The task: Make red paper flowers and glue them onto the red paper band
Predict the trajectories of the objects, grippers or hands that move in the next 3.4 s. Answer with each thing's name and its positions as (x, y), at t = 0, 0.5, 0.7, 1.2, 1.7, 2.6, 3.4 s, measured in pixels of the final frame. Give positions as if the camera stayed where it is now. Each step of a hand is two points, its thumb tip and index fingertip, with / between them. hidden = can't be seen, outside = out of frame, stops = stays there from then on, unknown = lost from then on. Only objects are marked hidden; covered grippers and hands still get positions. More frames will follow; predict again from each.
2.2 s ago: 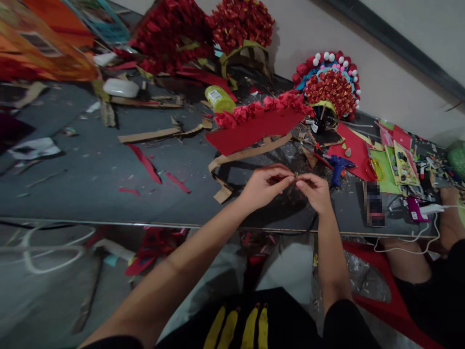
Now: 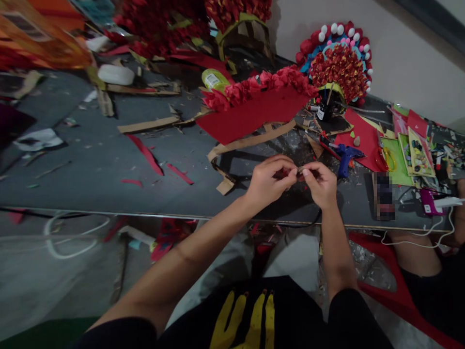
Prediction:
thin brown paper strip: (300, 173) (300, 174) (307, 173) (309, 172) (300, 188) hidden hidden
left hand: (294, 168)/(294, 173) (290, 161)/(286, 167) (283, 164)/(279, 171) (291, 157)/(291, 156) (292, 159)/(295, 159) (299, 171)/(301, 170) (291, 156)/(289, 163)
right hand: (306, 170)/(302, 171) (313, 169)/(311, 171) (323, 166)/(322, 169) (324, 162)/(322, 166) (303, 168)/(304, 176) (302, 173)/(296, 174) (306, 170)/(302, 176)

